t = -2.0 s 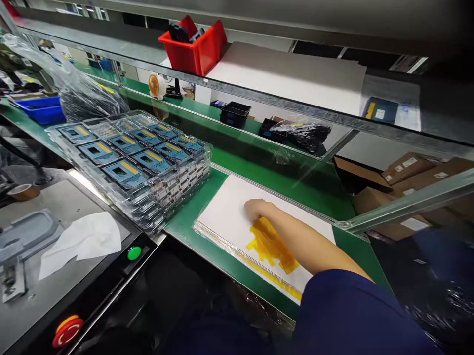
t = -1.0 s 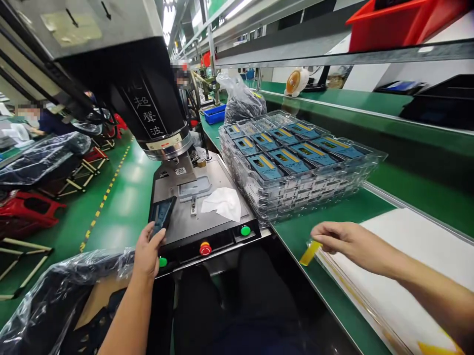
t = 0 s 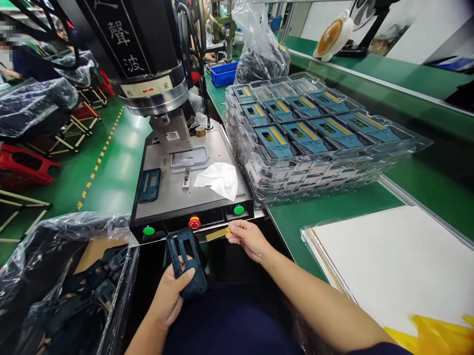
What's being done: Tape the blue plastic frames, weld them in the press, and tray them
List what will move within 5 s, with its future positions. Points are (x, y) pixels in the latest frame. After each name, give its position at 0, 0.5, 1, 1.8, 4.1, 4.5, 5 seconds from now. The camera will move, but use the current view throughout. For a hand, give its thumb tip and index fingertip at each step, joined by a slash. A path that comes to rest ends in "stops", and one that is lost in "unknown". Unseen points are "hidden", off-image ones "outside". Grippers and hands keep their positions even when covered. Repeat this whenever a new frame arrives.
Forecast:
blue plastic frame: (187, 262) (190, 266) (199, 265) (198, 265) (187, 158) (184, 158) (188, 156)
yellow tape strip: (218, 235) (213, 236) (193, 253) (189, 259) (186, 161) stops
left hand: (194, 268)/(191, 263) (192, 267)/(190, 254) (199, 270)/(201, 251) (201, 287)/(201, 252) (156, 275)/(164, 266) (164, 272)/(168, 264) (163, 265)/(163, 256)
right hand: (228, 225)/(230, 226) (225, 229)/(226, 227) (212, 271)/(200, 265) (203, 283)/(196, 283) (194, 160)/(195, 157) (191, 159)/(191, 156) (187, 176)/(189, 172)

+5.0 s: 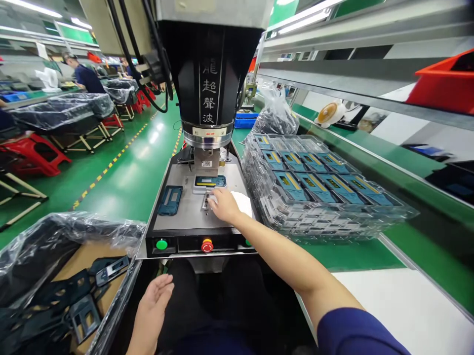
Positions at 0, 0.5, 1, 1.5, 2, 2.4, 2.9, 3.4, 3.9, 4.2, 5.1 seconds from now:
blue plastic frame: (210, 181) (210, 181) (210, 181) (210, 181) (210, 181) (210, 181) (206, 180) (205, 180) (196, 196) (193, 249) (209, 298)
left hand: (172, 284)/(168, 276) (182, 266)/(177, 257) (172, 265)/(167, 261) (132, 279)/(126, 275) (134, 278)/(128, 278) (133, 279)/(131, 278) (133, 279)/(134, 278) (132, 278)/(133, 276) (134, 277)/(133, 277) (131, 273)/(123, 268) (202, 281)/(199, 284)
right hand: (209, 199)/(210, 195) (243, 245)/(248, 253) (239, 243)/(249, 258) (237, 246)/(248, 258) (234, 245)/(246, 256) (219, 201)/(228, 211) (209, 185)/(211, 186) (209, 182)/(212, 185) (204, 202)/(206, 203) (212, 253)/(212, 258) (213, 288)/(213, 288)

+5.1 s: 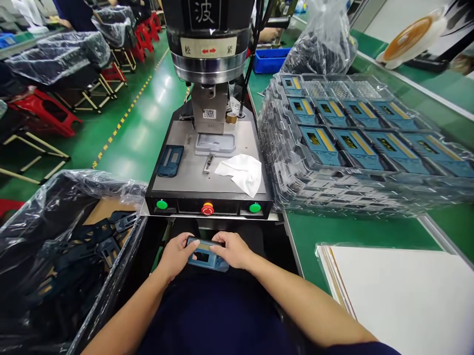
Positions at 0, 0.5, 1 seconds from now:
left hand: (201, 240)/(198, 242) (208, 247)/(188, 222) (189, 233)/(188, 228)
right hand: (212, 247)/(212, 247) (208, 243)/(205, 243) (208, 244)/(204, 240)

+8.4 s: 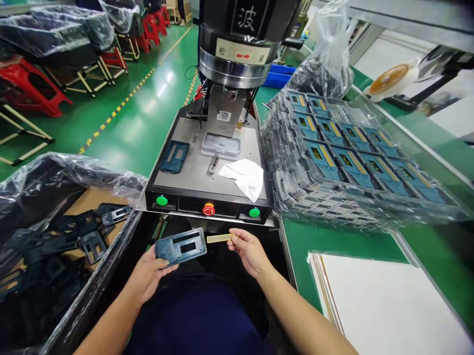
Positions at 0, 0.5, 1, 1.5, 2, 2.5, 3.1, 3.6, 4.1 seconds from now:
blue plastic frame: (181, 248) (215, 248) (211, 255) (210, 253) (214, 263) (198, 241) (220, 159) (223, 141) (221, 142)
yellow tape strip: (218, 239) (218, 240) (217, 244) (213, 241) (213, 247) (191, 237) (217, 163) (221, 145) (217, 146)
left hand: (170, 260)/(169, 243) (206, 260)/(203, 236) (209, 245)/(202, 241) (204, 245)/(197, 241) (215, 254)/(220, 243) (199, 236)/(194, 227) (183, 242)/(180, 240) stops
right hand: (231, 236)/(230, 231) (232, 237)/(229, 235) (231, 241)/(227, 240) (227, 245)/(222, 236) (223, 251)/(219, 236) (203, 272)/(209, 231) (235, 176)/(231, 151) (236, 152)/(231, 141) (227, 147)/(226, 140)

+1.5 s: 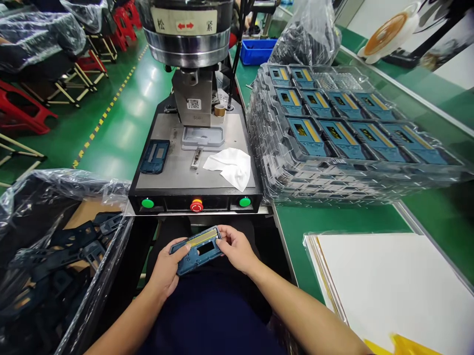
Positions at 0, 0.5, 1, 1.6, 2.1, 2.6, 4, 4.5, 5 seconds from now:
blue plastic frame: (197, 250) (200, 260) (182, 240) (199, 152) (204, 133) (201, 134) (205, 131) stops
yellow tape strip: (201, 238) (201, 243) (178, 237) (198, 157) (202, 137) (199, 139) (197, 137) (197, 137) hidden
left hand: (192, 243)/(188, 239) (203, 251)/(209, 238) (185, 234)/(181, 226) (177, 241)/(176, 240) (175, 242)/(177, 240) (175, 242)/(176, 239) (155, 219)/(154, 215) (164, 207)/(159, 203) unknown
right hand: (216, 240)/(212, 231) (212, 246)/(208, 232) (194, 270)/(195, 229) (216, 168)/(210, 142) (217, 142)/(211, 132) (208, 138)/(207, 131) (226, 194)/(234, 207) (238, 199)/(240, 210) (238, 198)/(243, 210)

